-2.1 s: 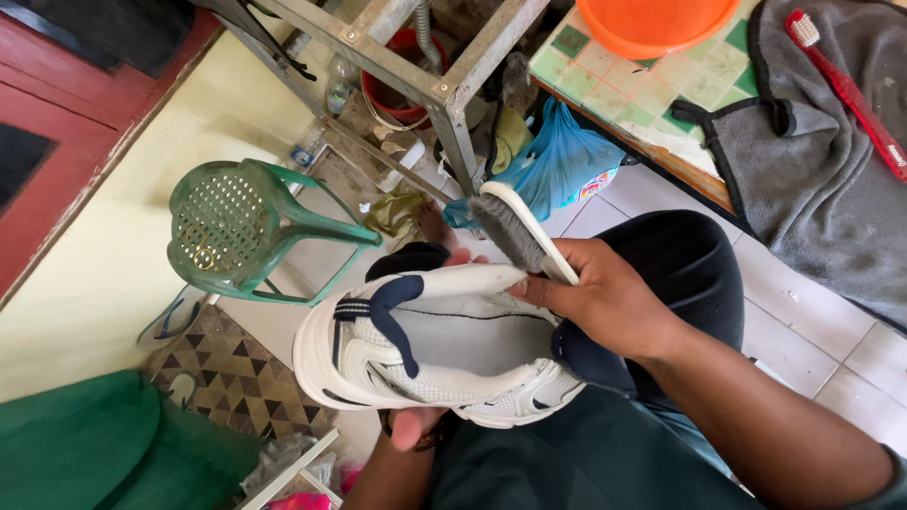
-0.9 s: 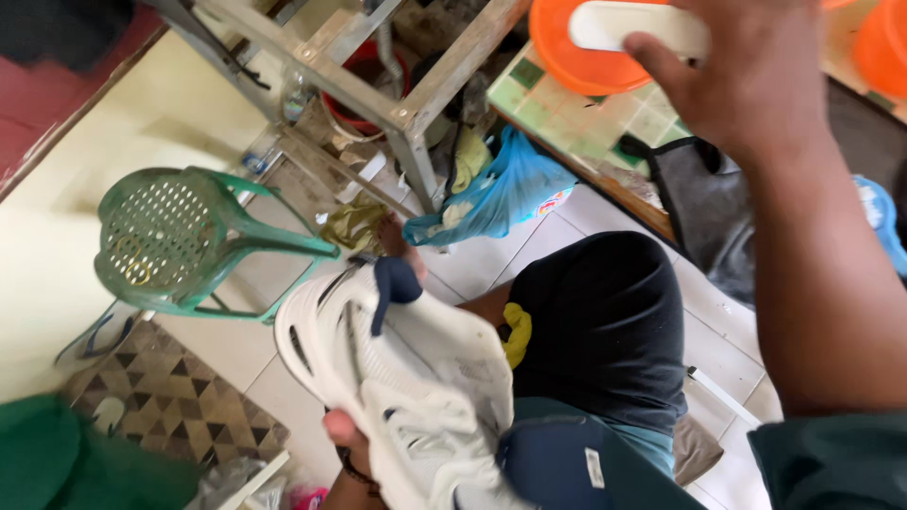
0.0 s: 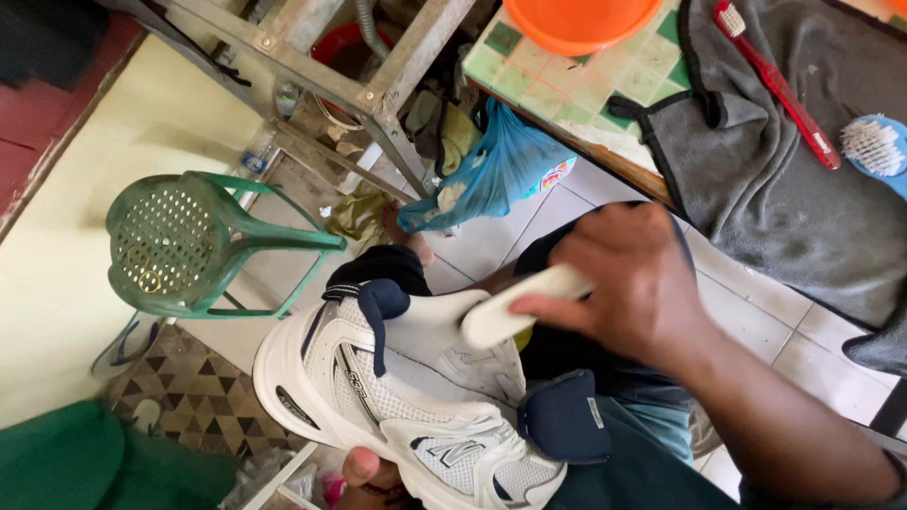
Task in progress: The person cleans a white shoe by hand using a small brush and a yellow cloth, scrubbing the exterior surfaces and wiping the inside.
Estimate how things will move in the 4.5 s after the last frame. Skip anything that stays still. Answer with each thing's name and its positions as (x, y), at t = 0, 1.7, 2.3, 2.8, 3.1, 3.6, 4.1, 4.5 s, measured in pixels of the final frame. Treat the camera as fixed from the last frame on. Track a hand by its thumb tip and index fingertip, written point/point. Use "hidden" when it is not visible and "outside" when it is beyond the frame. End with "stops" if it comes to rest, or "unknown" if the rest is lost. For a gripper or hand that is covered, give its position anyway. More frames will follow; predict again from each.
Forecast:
white and navy sneaker: (411, 404) (406, 374) (383, 399) (408, 371) (439, 341) (451, 312) (407, 343) (402, 332)
white-handled shoe brush: (527, 305) (633, 210) (601, 237) (501, 316) (473, 394) (458, 358) (494, 388) (541, 297)
left hand: (409, 435)/(414, 448) (334, 389)/(426, 284) (296, 426)/(390, 280) (357, 399)/(380, 322) (348, 483)/(400, 312) (406, 331)/(473, 321) (382, 385)/(416, 335) (369, 385)/(409, 337)
right hand: (502, 328)/(560, 294) (614, 236)/(688, 185) (590, 250)/(640, 208) (474, 338)/(509, 334) (494, 316)/(468, 308) (494, 331)/(468, 284) (501, 384)/(566, 349) (541, 341)/(590, 303)

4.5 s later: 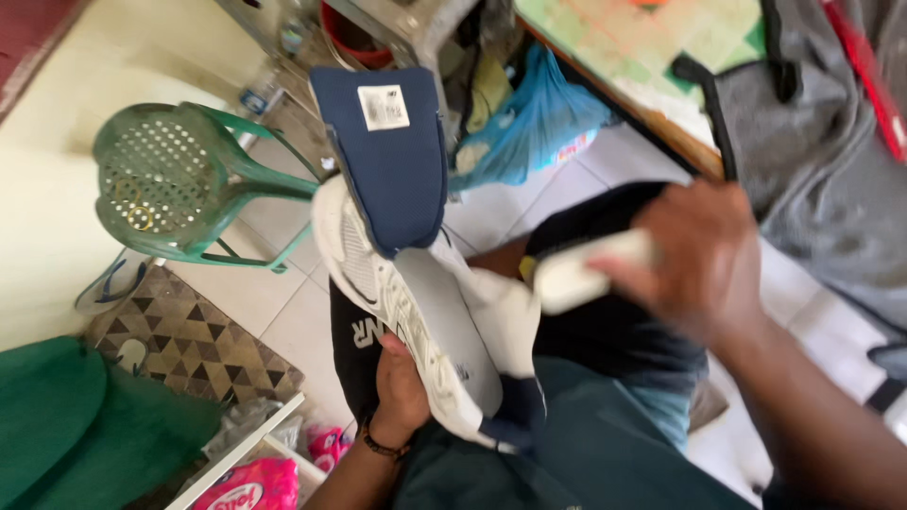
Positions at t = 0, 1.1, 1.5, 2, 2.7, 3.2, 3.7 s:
white and navy sneaker: (425, 297) (384, 328) (407, 308) (445, 270) (515, 258) (604, 261) (647, 174)
white-handled shoe brush: (595, 269) hidden hidden outside stops
yellow cloth with dark backing: (527, 268) (527, 268) (515, 285) (551, 303) (600, 313) (660, 344) (631, 332)
left hand: (391, 351)/(429, 304) (365, 366)/(437, 383) (411, 306)/(469, 302) (416, 285)/(442, 249) (509, 307)/(497, 236) (562, 291)/(552, 225) (610, 229)/(581, 159)
right hand: (580, 317)/(631, 280) (671, 290)/(656, 247) (515, 330)/(498, 325) (548, 388)/(553, 271) (565, 391)/(585, 296) (685, 385)/(637, 348) (643, 375)/(630, 352)

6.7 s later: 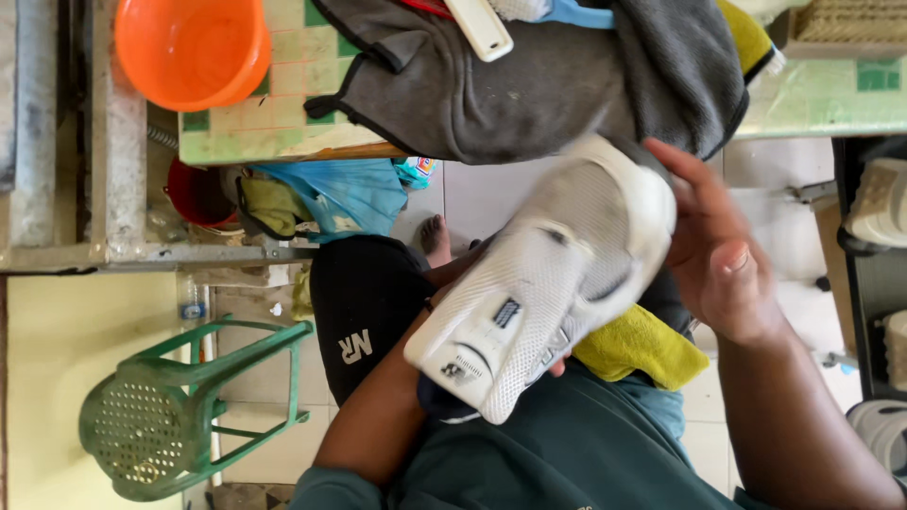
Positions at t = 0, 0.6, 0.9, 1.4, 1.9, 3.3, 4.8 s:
white and navy sneaker: (546, 276) (462, 308) (436, 328) (404, 332) (379, 337) (306, 346) (330, 335)
red toothbrush: (425, 7) (425, 7) (425, 7) (425, 7) (370, 7) (249, 37) (381, 403)
left hand: (468, 236)/(574, 323) (293, 355)/(363, 347) (371, 361)/(405, 331) (362, 377)/(394, 324) (344, 401)/(367, 349) (298, 415)/(313, 360) (323, 400)/(334, 345)
right hand: (726, 264)/(648, 163) (503, 277)/(491, 230) (476, 308)/(469, 250) (476, 285)/(466, 212) (396, 36)/(403, 18) (273, 51)/(313, 73) (377, 382)/(401, 357)

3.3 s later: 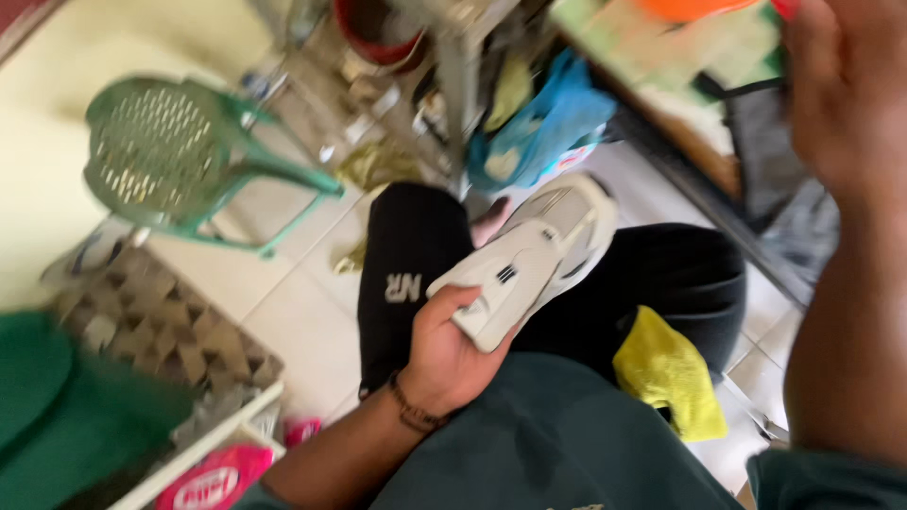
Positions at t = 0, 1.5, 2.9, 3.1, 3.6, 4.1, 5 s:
white and navy sneaker: (527, 259) (549, 268) (550, 273) (548, 275) (548, 284) (535, 284) (547, 268)
red toothbrush: (784, 9) (538, 350) (537, 336) (546, 329) hidden hidden (541, 325)
left hand: (479, 307)/(506, 271) (506, 313)/(531, 275) (553, 341)/(549, 281) (549, 341)/(545, 283) (532, 346)/(539, 299) (519, 363)/(520, 340) (545, 338)/(540, 276)
right hand: (805, 42)/(800, 86) (567, 340)/(588, 336) (556, 341)/(571, 337) (564, 337)/(587, 332) unknown

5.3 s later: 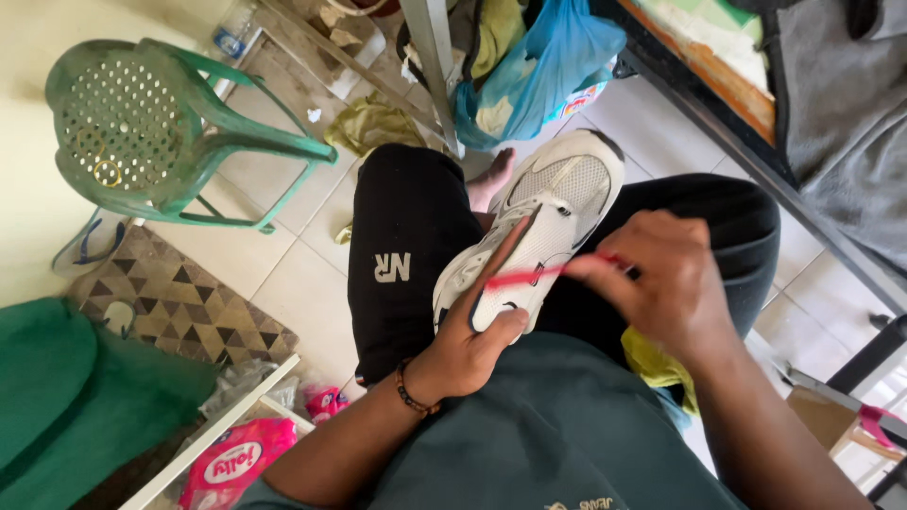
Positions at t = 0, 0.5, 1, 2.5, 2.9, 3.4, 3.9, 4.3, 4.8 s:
white and navy sneaker: (531, 229) (531, 232) (528, 239) (531, 242) (527, 229) (534, 219) (524, 250) (536, 232) (533, 260)
red toothbrush: (553, 272) (561, 258) (562, 245) outside hidden hidden hidden hidden hidden
yellow cloth with dark backing: (655, 363) (655, 363) (655, 363) (655, 363) (684, 319) (495, 327) (540, 265) (517, 328) (662, 247)
left hand: (526, 314)/(523, 233) (525, 314)/(523, 232) (516, 314)/(503, 231) (501, 321)/(515, 244) (490, 301)/(507, 247) (472, 265)/(493, 275) (513, 330)/(526, 286) (505, 360)/(516, 319) (520, 341)/(535, 271)
right hand: (566, 278)/(599, 274) (577, 266)/(604, 263) (575, 255)/(605, 256) (711, 267)/(733, 225) (629, 372)/(667, 293) (504, 331)/(489, 305) (516, 305)/(494, 277) (482, 353)/(463, 326) (681, 218)/(659, 189)

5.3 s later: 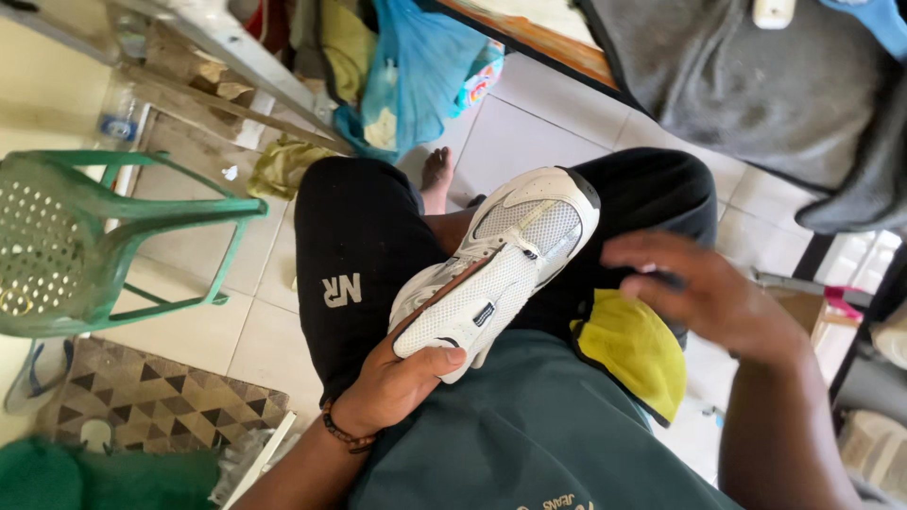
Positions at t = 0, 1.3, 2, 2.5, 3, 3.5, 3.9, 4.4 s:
white and navy sneaker: (499, 269) hidden outside outside outside outside outside hidden
yellow cloth with dark backing: (633, 350) (633, 350) (633, 350) (633, 350) (633, 350) (633, 350) (633, 350) (502, 74)
left hand: (462, 359)/(472, 284) (591, 286)/(606, 249) (582, 293)/(588, 261) (541, 284)/(552, 248) (501, 282)/(512, 250) (485, 270)/(497, 243) (516, 236)/(520, 213) (500, 140)/(496, 150)

